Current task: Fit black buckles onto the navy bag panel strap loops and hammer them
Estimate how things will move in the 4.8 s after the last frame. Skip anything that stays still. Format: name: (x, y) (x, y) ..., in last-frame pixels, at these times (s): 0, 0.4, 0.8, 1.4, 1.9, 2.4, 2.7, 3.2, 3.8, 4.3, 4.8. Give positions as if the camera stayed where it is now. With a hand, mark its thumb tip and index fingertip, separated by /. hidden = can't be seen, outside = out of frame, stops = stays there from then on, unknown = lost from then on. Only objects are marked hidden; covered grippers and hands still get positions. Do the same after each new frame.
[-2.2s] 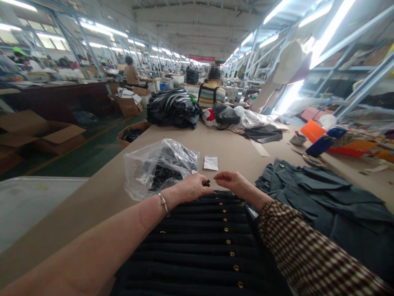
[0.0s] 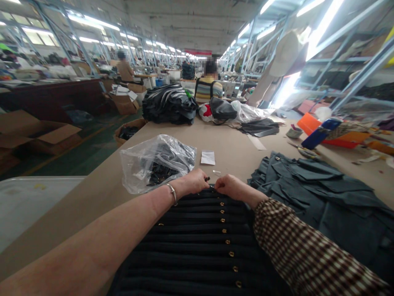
handful of black buckles: (207, 178) (206, 180) (206, 180) (204, 180) (202, 180) (198, 193) hidden hidden hidden (202, 195) (208, 199)
left hand: (206, 188)/(207, 189) (207, 189)/(206, 191) (209, 188)/(205, 190) (203, 189)/(203, 190) (206, 188)/(204, 188) (212, 186)/(211, 190) (211, 194)/(210, 195) (209, 195)/(209, 197) (208, 196)/(207, 198) (212, 186)/(212, 189) (221, 184)/(218, 190)
right hand: (219, 190)/(215, 192) (219, 192)/(214, 193) (218, 192)/(214, 192) (216, 191)/(214, 192) (204, 178)/(204, 178) (213, 189)/(216, 187) (215, 193)/(215, 194) (222, 195)/(218, 196) (222, 197)/(218, 198) (213, 194)/(210, 194) (215, 187)/(215, 188)

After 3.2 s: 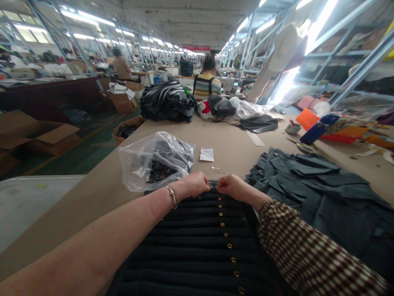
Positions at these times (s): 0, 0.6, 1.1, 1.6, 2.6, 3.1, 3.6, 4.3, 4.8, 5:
handful of black buckles: hidden hidden (201, 191) (207, 194) (206, 200) hidden hidden hidden (205, 194) (206, 197)
left hand: (208, 190)/(208, 193) (206, 192)/(206, 193) (211, 181)/(210, 185) (219, 179)/(217, 185) (222, 190)/(217, 194) (217, 192)/(214, 197) (215, 194)/(213, 198) (211, 193)/(209, 196) (214, 180)/(211, 187) (215, 182)/(213, 188)
right hand: (220, 191)/(216, 192) (221, 192)/(217, 193) (211, 190)/(208, 190) (213, 182)/(213, 183) (220, 188)/(211, 186) (218, 194)/(221, 199) (225, 196)/(219, 197) (223, 194)/(220, 197) (206, 201)/(208, 193) (208, 201)/(209, 197)

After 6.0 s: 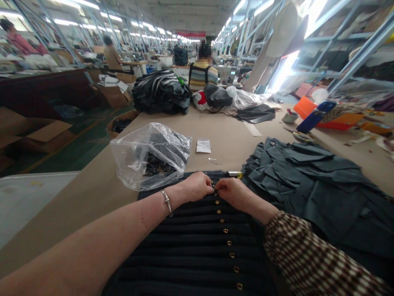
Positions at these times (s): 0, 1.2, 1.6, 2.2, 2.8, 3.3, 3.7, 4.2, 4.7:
handful of black buckles: hidden hidden (201, 191) hidden hidden (200, 198) (200, 204) (199, 213) (199, 214)
left hand: (210, 192)/(210, 194) (208, 186)/(207, 189) (213, 176)/(209, 180) (213, 194)/(211, 198) (209, 199)/(208, 204) (215, 180)/(211, 190) (212, 182)/(212, 194) (213, 203)/(211, 207) (210, 207)/(209, 212)
right hand: (221, 190)/(215, 192) (215, 189)/(214, 191) (204, 188)/(210, 190) (218, 196)/(217, 195) (223, 200)/(219, 201) (209, 194)/(207, 193) (205, 199)/(205, 200) (221, 202)/(219, 200) (226, 208)/(220, 211)

